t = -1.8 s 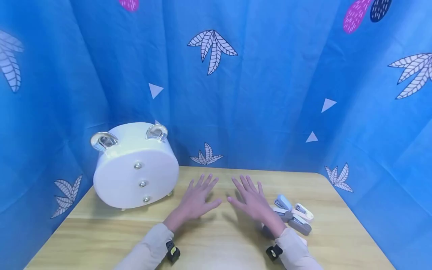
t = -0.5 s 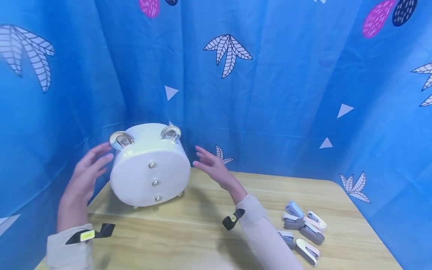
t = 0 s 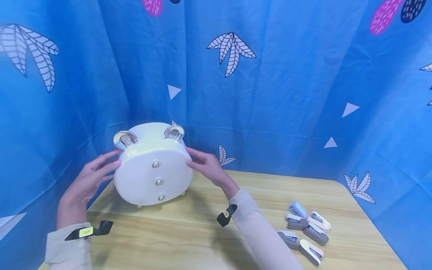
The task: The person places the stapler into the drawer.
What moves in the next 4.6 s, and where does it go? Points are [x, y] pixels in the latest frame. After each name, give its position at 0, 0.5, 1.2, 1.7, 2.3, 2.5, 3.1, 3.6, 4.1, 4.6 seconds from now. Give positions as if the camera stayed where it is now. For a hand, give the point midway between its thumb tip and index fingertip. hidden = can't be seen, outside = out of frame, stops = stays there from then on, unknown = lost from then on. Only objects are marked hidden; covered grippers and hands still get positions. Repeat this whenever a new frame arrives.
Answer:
white drawer organizer with ears: [153, 164] [167, 166] [213, 166] [230, 165] stops
white arched drawer: [155, 162] [169, 165] [215, 166] [232, 165] stops
white rectangular drawer: [157, 181] [171, 185] [214, 186] [231, 185] stops
left hand: [115, 158] [133, 159] [182, 154] [200, 153] [203, 151] [203, 151] [203, 145] [208, 140] stops
right hand: [182, 156] [197, 159] [242, 164] [259, 165] [261, 165] [261, 165] [260, 165] [257, 170] [242, 178] [232, 171]

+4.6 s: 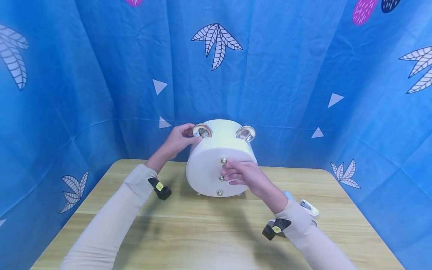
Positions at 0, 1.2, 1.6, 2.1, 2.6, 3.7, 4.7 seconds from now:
white arched drawer: [223, 158] [222, 162] [222, 167] [221, 174] stops
right hand: [222, 165] [219, 169] [218, 180] [216, 190] [216, 195] [295, 183] [306, 208]

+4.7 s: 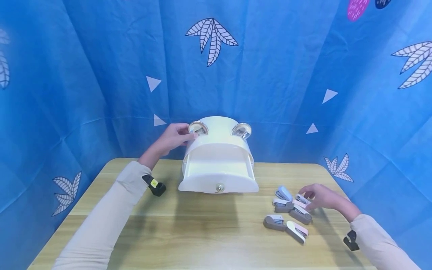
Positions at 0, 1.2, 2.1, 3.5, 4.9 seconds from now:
pink and white stapler: [303, 202] [304, 197] [288, 163] [211, 163] [207, 164]
right hand: [302, 203] [303, 200] [285, 165] [213, 162] [229, 153]

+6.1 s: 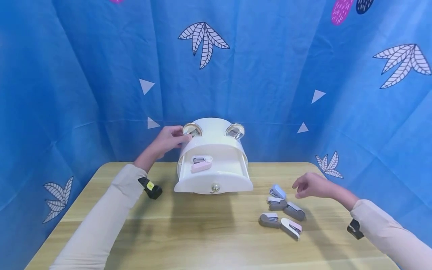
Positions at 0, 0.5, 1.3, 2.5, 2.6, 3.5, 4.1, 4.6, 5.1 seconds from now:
gray and white stapler: [294, 211] [294, 211] [293, 211] [301, 195] [300, 188] [251, 154] [234, 155] [229, 162] [225, 163]
right hand: [292, 195] [293, 208] [291, 213] [299, 197] [298, 190] [249, 157] [234, 159] [231, 165] [228, 166]

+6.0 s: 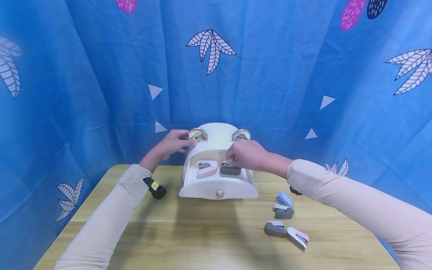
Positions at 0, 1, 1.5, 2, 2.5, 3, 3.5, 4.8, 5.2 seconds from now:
white arched drawer: [219, 180] [219, 180] [219, 180] [219, 180] [217, 180] [217, 178] [218, 170] [219, 162] [219, 162]
right hand: [228, 165] [222, 175] [223, 203] [218, 207] [213, 206] [212, 198] [214, 185] [215, 168] [217, 177]

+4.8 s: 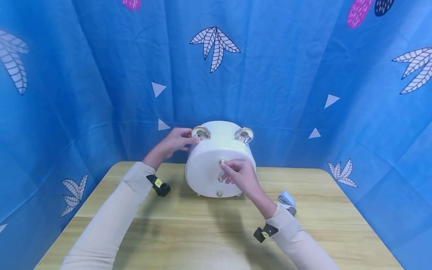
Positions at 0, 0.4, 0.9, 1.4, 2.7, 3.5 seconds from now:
white rectangular drawer: [218, 178] [218, 178] [218, 178] [220, 179] [222, 189] [226, 195]
right hand: [218, 167] [220, 175] [220, 183] [217, 181] [218, 204] [222, 214]

